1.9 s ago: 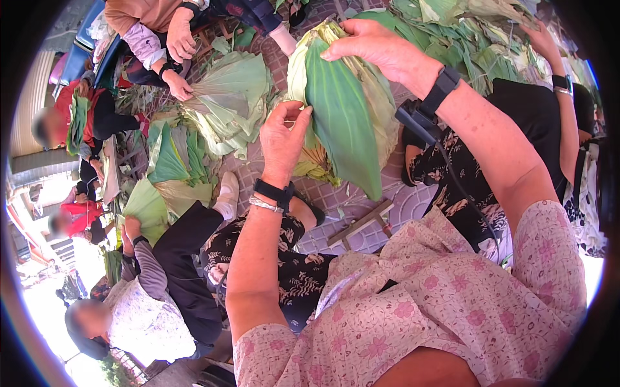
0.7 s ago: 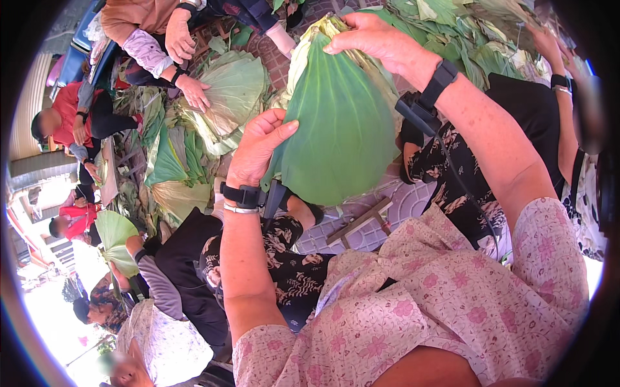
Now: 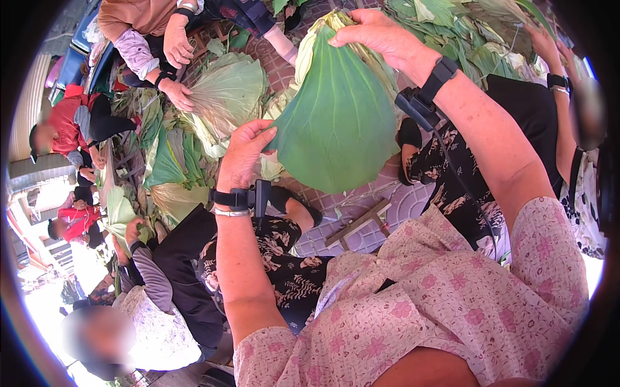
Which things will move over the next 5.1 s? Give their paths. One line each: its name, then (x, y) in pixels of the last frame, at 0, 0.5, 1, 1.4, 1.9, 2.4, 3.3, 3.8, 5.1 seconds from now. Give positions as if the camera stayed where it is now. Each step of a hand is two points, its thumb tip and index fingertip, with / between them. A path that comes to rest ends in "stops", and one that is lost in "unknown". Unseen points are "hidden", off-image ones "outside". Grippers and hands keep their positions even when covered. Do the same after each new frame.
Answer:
bundle of large leaves: (368, 60) (358, 107) (347, 104) (355, 75) (356, 79) (354, 79) (354, 86) (356, 84) (349, 107)
broad green leaf: (335, 118) (352, 142) (345, 157) (241, 116) (273, 133) (273, 126) (282, 131) (289, 128) (303, 145)
left hand: (275, 130)/(277, 126) (303, 114)/(298, 107) (300, 123)/(293, 122) (202, 128)/(204, 136) (275, 152)/(269, 157) (257, 137)/(251, 145) (301, 161)/(297, 158) (308, 160)/(303, 151) (282, 76)/(305, 92)
right hand: (333, 41)/(331, 35) (314, 96)/(312, 81) (312, 81)/(307, 69) (328, 21)/(334, 12) (334, 19)/(340, 15) (333, 20)/(339, 15) (333, 27)/(333, 20) (337, 25)/(335, 17) (312, 84)/(312, 64)

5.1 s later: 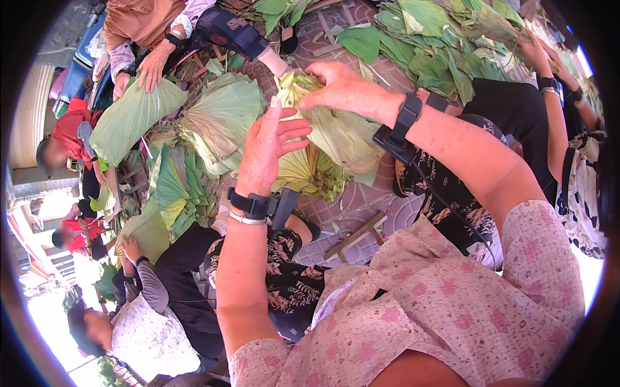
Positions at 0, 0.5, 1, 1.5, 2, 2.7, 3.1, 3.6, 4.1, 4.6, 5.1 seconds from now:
bundle of large leaves: (337, 126) (340, 123) (335, 98) (336, 88) (331, 95) (337, 88) (340, 84) (364, 65) (363, 72) (357, 76) (345, 90)
yellow-green spotted leaf: hidden hidden (326, 131) (316, 129) (320, 146) (295, 121) (286, 115) (282, 97) (296, 132) (296, 136) (307, 152)
left hand: (273, 100)/(296, 113) (281, 102)/(299, 106) (265, 122)/(276, 114) (242, 131)/(252, 127) (248, 126)/(253, 121) (235, 134)/(238, 125) (227, 134)/(231, 125) (247, 121)/(246, 111) (305, 162)/(307, 153) (315, 166)/(311, 155) (295, 109)/(294, 104)
right hand: (301, 106)/(302, 86) (299, 115)/(300, 90) (305, 73)/(312, 69) (311, 59)/(313, 56) (307, 48)/(310, 52) (314, 42)/(317, 38) (324, 33)/(333, 36) (352, 3)/(359, 9) (347, 3)/(354, 9) (338, 19)/(352, 23) (317, 47)/(319, 44)

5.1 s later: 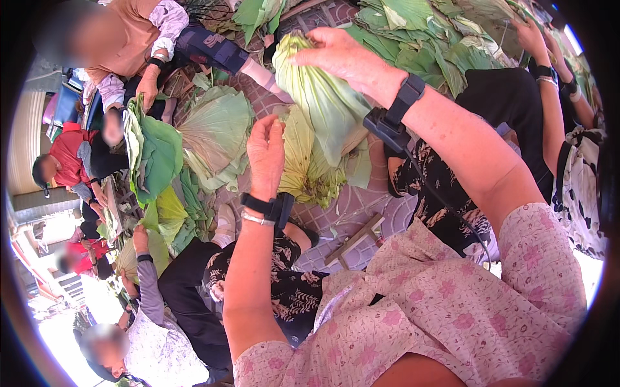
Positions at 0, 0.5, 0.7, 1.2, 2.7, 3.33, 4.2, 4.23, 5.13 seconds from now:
bundle of large leaves: (325, 99) (321, 136) (322, 132) (326, 131) (338, 81) (339, 81) (324, 92) (327, 91) (329, 98)
small green leaf: hidden hidden (266, 121) (268, 119) (247, 123) (276, 132) (244, 163) (241, 157) (271, 158)
left hand: (277, 122)/(277, 116) (257, 116)/(280, 116) (254, 115)/(278, 111) (262, 134)/(269, 120) (217, 135)/(214, 125) (260, 153)/(258, 144) (231, 177)/(228, 170) (224, 172)/(222, 165) (295, 176)/(289, 174)
right hand: (290, 58)/(294, 54) (277, 136)/(273, 105) (275, 120)/(273, 101) (283, 96)/(290, 91) (313, 18)/(317, 29) (316, 22)/(319, 30) (306, 33)/(308, 42) (308, 32)/(310, 40) (304, 40)/(309, 46)

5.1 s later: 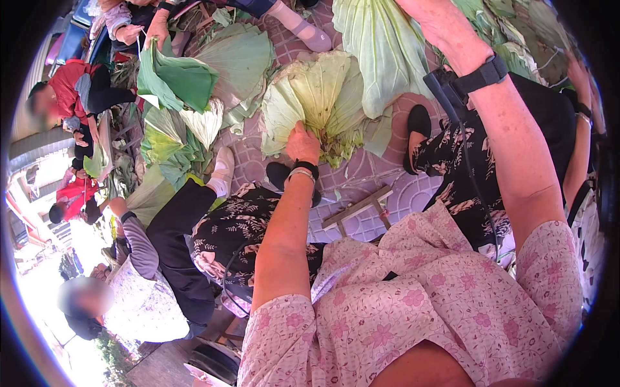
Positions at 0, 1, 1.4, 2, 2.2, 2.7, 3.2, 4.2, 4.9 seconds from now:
bundle of large leaves: (383, 50) (353, 95) (360, 87) (358, 88) (358, 65) (384, 50) (380, 109) (380, 93) (377, 60)
small green leaf: (289, 104) (323, 133) stops
green leaf with pale underside: hidden hidden hidden (349, 96) (349, 93) (295, 62) (326, 114) (308, 80) (305, 69)
left hand: (310, 129)/(303, 126) (302, 62)/(311, 65) (300, 66)/(315, 57) (308, 76)/(315, 61) (306, 83)/(312, 64) (251, 69)/(249, 57) (300, 78)/(299, 55) (264, 79)/(271, 68) (266, 70)/(272, 78)
right hand: outside (313, 74)/(310, 48) (315, 59)/(313, 45) (323, 62)/(330, 46) (333, 34)/(336, 30) (348, 18)/outside (342, 81)/(310, 53) (361, 74)/(329, 54) (375, 19)/outside

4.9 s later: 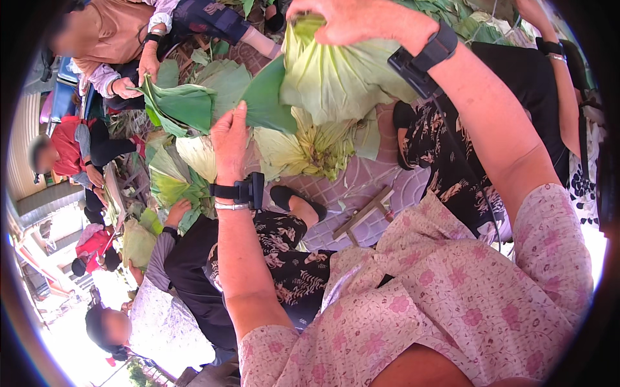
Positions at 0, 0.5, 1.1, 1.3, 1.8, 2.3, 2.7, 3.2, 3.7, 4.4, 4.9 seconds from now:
bundle of large leaves: (334, 73) (379, 30) (362, 40) (363, 46) (341, 102) (328, 122) (327, 124) (325, 107) (363, 66) (337, 67) (347, 67)
green leaf with pale underside: (269, 99) (274, 81) (307, 113) (307, 112) (302, 153) stops
large fan-shaped green leaf: hidden hidden hidden hidden hidden hidden hidden (265, 129) (283, 151) (219, 167) (263, 151)
left hand: (242, 104)/(250, 110) (278, 114)/(273, 107) (317, 142)/(302, 132) (325, 145)/(306, 134) (287, 106)/(289, 107) (290, 109)/(286, 100) (294, 112)/(287, 100) (227, 113)/(244, 110) (209, 129)/(222, 124) (193, 161)/(187, 162) (277, 145)/(275, 142)
right hand: (321, 34)/(295, 20) outside outside outside (296, 75)/(282, 51) (295, 105)/(271, 84) (278, 104)/(275, 86) (289, 61)/(296, 63) (318, 38)/(327, 29) (315, 29)/(324, 19) (317, 30)/(326, 20)

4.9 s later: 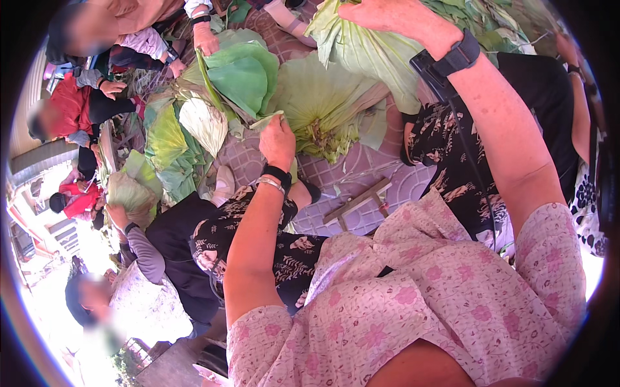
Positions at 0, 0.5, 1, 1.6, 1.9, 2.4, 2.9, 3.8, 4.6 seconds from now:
bundle of large leaves: (370, 48) (410, 22) (389, 23) (326, 86) (334, 92) (332, 88) (339, 79) (348, 85) (366, 42)
large fan-shaped green leaf: (266, 122) (326, 19) (315, 83) (300, 127) stops
large fan-shaped green leaf: hidden hidden hidden hidden hidden hidden (301, 79) (331, 104) (279, 90)
left hand: (282, 119)/(279, 115) (289, 56)/(293, 43) (321, 120)/(327, 106) (311, 72)/(290, 54) (310, 75)/(288, 56) (274, 58)/(284, 60) (272, 67)/(286, 56) (284, 67)/(298, 66) (210, 97)/(212, 98)
right hand: (346, 6)/outside outside outside (296, 53)/(298, 43) (296, 59)/(291, 48) (298, 66)/(285, 49) (301, 59)/(289, 43) (310, 60)/(307, 50) outside

